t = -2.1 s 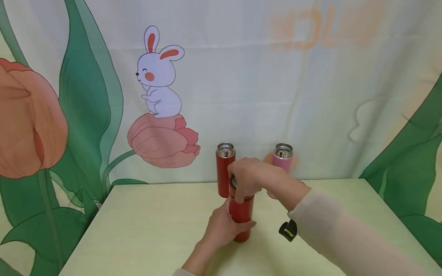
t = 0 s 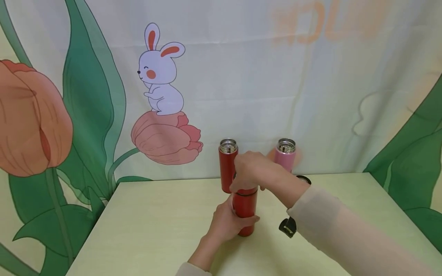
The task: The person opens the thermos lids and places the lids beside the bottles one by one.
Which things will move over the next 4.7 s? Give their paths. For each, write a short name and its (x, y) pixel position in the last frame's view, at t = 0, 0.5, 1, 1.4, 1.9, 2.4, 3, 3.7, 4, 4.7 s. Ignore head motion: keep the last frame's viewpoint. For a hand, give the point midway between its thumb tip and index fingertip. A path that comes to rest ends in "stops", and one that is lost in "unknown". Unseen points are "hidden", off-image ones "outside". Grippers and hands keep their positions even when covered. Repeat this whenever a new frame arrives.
red thermos lid: (245, 186) (245, 186) (244, 183) (243, 183) (243, 181) (242, 168) (253, 168) (272, 185) (272, 194) (271, 209)
right hand: (231, 179) (231, 180) (232, 181) (232, 182) (231, 181) (231, 170) (239, 168) (255, 179) (257, 186) (255, 201)

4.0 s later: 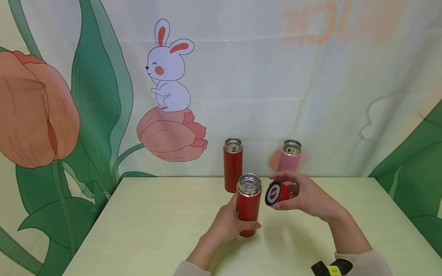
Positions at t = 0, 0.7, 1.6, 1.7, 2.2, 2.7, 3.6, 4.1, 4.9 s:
red thermos bottle: (248, 207) (248, 208) (248, 207) (248, 206) (239, 203) (220, 195) (184, 175) (181, 173) (182, 171)
red thermos lid: (277, 194) (274, 209) (271, 220) (270, 220) (266, 222) (250, 215) (208, 193) (205, 188) (204, 187)
left hand: (246, 200) (245, 200) (244, 202) (245, 203) (237, 201) (220, 193) (186, 174) (183, 171) (185, 170)
right hand: (261, 186) (258, 201) (260, 210) (259, 211) (254, 213) (239, 207) (203, 184) (201, 179) (201, 177)

